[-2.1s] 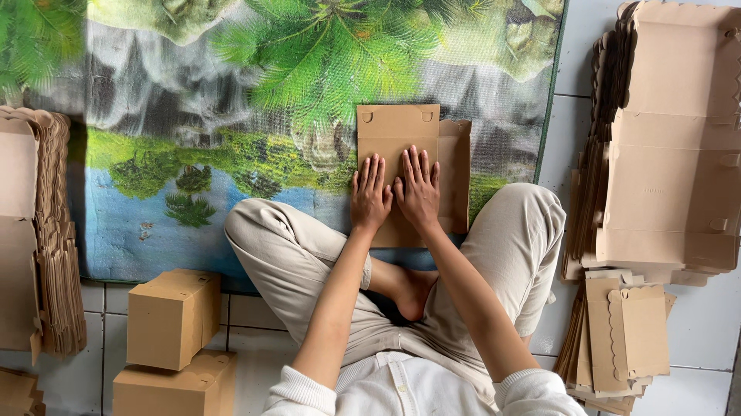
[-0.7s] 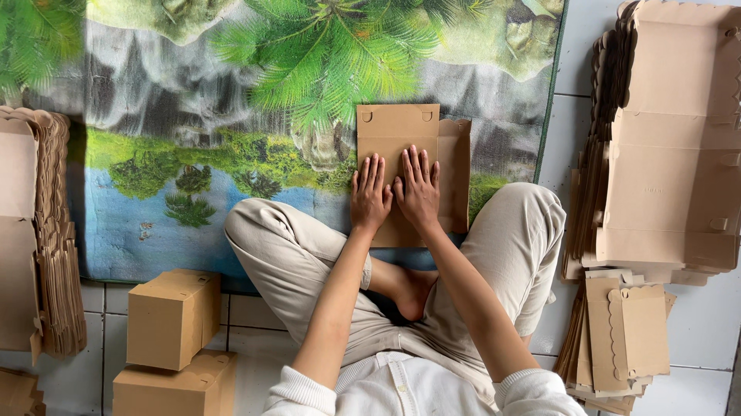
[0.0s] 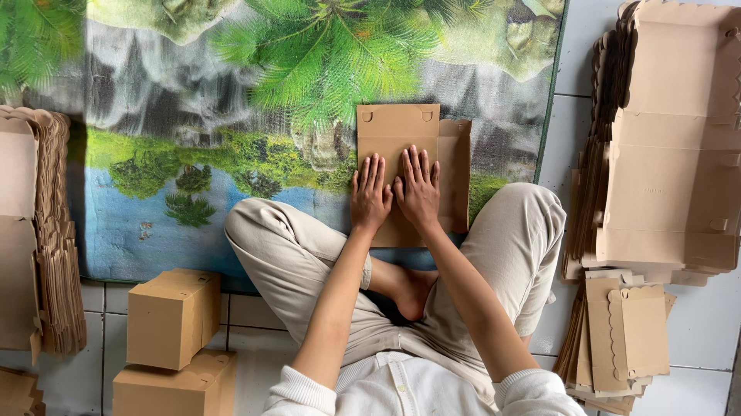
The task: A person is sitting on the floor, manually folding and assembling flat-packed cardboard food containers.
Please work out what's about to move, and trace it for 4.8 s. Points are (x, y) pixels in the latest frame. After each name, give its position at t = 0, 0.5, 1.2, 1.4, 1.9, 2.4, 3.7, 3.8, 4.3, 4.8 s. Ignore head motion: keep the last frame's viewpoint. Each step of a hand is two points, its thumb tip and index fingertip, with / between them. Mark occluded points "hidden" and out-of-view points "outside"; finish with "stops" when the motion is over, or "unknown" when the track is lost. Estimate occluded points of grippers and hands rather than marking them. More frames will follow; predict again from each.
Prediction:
brown cardboard food box blank: (410, 173) (410, 173) (406, 171) (405, 170) (405, 170) (405, 169) (405, 168) (401, 163) (391, 110) (390, 119)
left hand: (388, 187)/(383, 159) (387, 186)/(382, 159) (383, 179)/(382, 155) (441, 208)/(430, 170) (450, 207)/(447, 186) (451, 206)/(449, 185) (346, 185)/(349, 174) (348, 185)/(353, 177) (344, 177)/(353, 171) (325, 174)/(341, 169)
right hand: (397, 179)/(404, 150) (403, 172)/(403, 145) (422, 177)/(444, 158) (432, 170)/(448, 155) (443, 150)/(454, 129) (440, 148)/(455, 129) (432, 192)/(433, 176) (431, 191)/(430, 170) (430, 199)/(402, 194) (417, 215)/(418, 180)

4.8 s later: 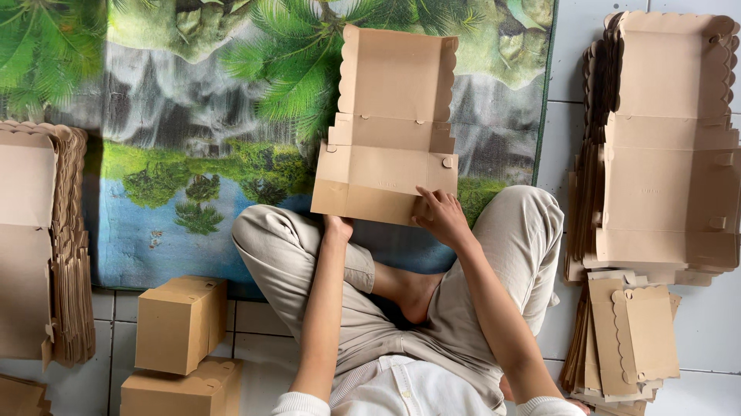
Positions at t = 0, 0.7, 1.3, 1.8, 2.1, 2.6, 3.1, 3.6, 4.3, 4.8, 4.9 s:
brown cardboard food box blank: (390, 131) (399, 118) (396, 116) (395, 123) (396, 123) (398, 125) (404, 127) stops
left hand: (329, 184)/(345, 179) (339, 181)/(347, 179) (357, 193)/(356, 182) (369, 202)/(362, 186) (389, 211)/(374, 184) (409, 218)/(391, 190) (407, 222)/(403, 194) stops
right hand: (419, 222)/(419, 188) (437, 205)/(442, 187) (439, 197)/(444, 178) (417, 215)/(420, 194) (416, 217)/(419, 195) (420, 220)/(426, 192) (417, 225)/(425, 194) (426, 201)/(435, 170) (435, 172)/(441, 144) (440, 178)/(439, 151) (439, 181)/(439, 154)

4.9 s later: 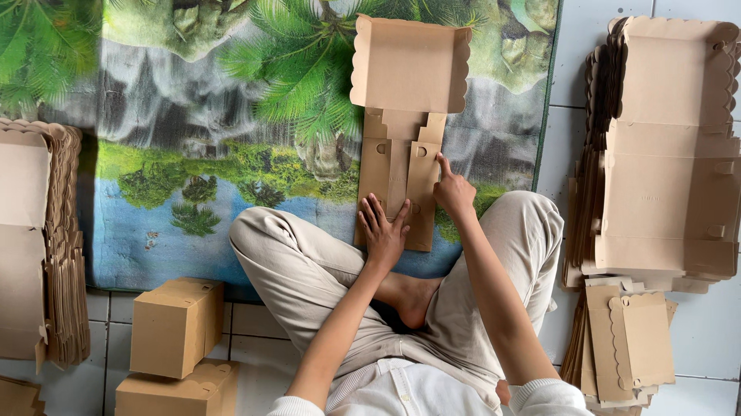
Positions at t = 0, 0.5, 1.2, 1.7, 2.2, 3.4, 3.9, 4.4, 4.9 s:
brown cardboard food box blank: (404, 131) (405, 130) (404, 130) (404, 131) (405, 131) (407, 132) (431, 144) stops
left hand: (409, 226)/(409, 200) (409, 226)/(409, 200) (409, 226)/(409, 199) (409, 226)/(409, 200) (408, 226)/(409, 199) (409, 226)/(410, 200) (417, 236)/(409, 216) (414, 233)/(401, 213) (418, 239)/(401, 216)
right hand: (440, 183)/(440, 156) (445, 198)/(439, 171) (449, 227)/(438, 202) (447, 235)/(437, 212) (437, 248)/(434, 223) (419, 259)/(433, 268) (401, 226)/(396, 210) (386, 214)/(382, 187) (384, 215)/(383, 187)

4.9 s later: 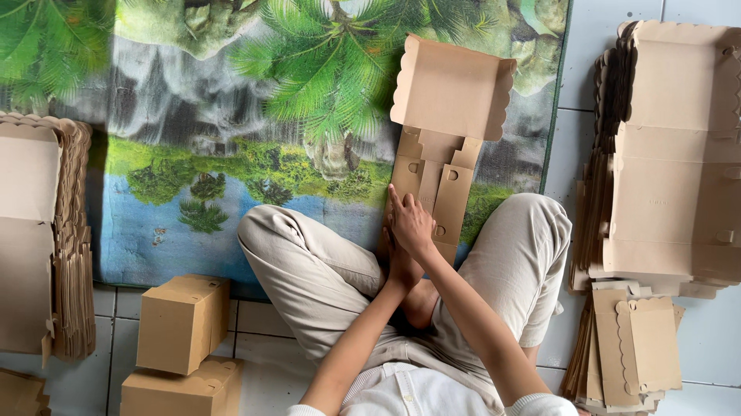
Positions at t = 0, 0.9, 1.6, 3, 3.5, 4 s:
left hand: (424, 240)/(408, 216) (429, 242)/(417, 224) (426, 242)/(412, 221) (419, 239)/(408, 215) (342, 270)/(334, 248) (409, 222)/(403, 205)
right hand: (391, 216)/(390, 187) (397, 183)/(393, 160) (402, 185)/(396, 153) (385, 234)/(384, 211) (432, 237)/(436, 217) (373, 261)/(379, 240)

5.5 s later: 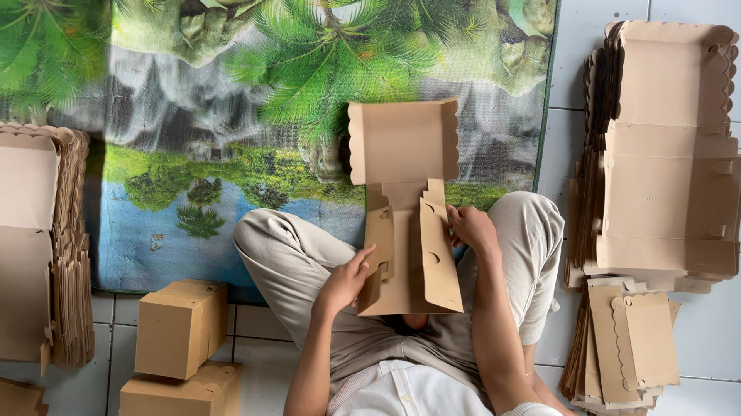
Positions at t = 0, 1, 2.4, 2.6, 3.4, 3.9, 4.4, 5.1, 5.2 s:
brown cardboard food box blank: (404, 208) (398, 209) (398, 213) (398, 214) (399, 213) (399, 212) (398, 209) (395, 213) (395, 221)
left hand: (366, 264)/(373, 247) (376, 214)/(371, 195) (368, 212)/(365, 195) (355, 196)/(339, 177) (384, 182)/(374, 161) (379, 161)/(376, 144) (374, 151)/(376, 134) (383, 163)/(376, 146) (385, 173)/(374, 153)
right hand: (445, 210)/(448, 229) (426, 216)/(437, 195) (436, 206)/(446, 219) (452, 182)/(464, 165) (432, 179)/(437, 156) (431, 174)/(441, 130) (425, 170)/(435, 169) (424, 172)/(434, 149) (421, 178)/(434, 160)

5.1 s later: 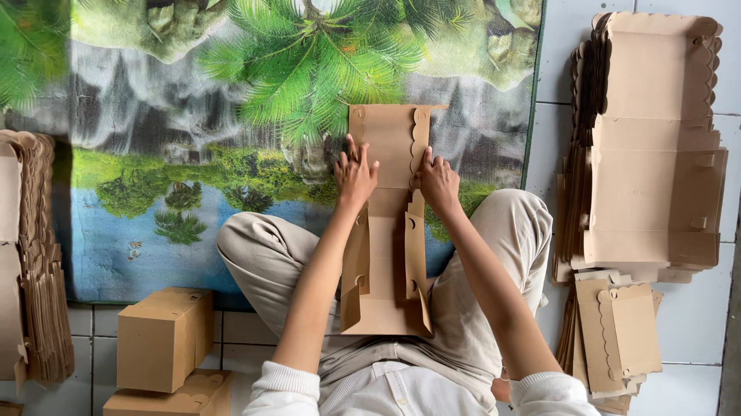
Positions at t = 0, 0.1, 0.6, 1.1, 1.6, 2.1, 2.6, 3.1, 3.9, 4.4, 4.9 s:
brown cardboard food box blank: (388, 215) (388, 223) (390, 224) (382, 165) (374, 138) (379, 134) (386, 127) stops
left hand: (375, 164)/(367, 147) (377, 175)/(365, 154) (381, 238)/(355, 206) (328, 197)/(312, 166) (361, 224)/(344, 197) (357, 207)/(350, 190) (370, 214)/(352, 198) (364, 212)/(356, 199) (349, 207)/(349, 209) (342, 204)/(342, 201) (336, 204)/(334, 197)
right hand: (417, 173)/(427, 149) (414, 179)/(427, 161) (405, 239)/(423, 207) (456, 196)/(454, 173) (415, 219)/(430, 191) (449, 199)/(450, 203) (453, 192)/(452, 209) (411, 224)/(411, 194) (411, 234)/(403, 201) (455, 208)/(446, 189) (411, 245)/(403, 201)

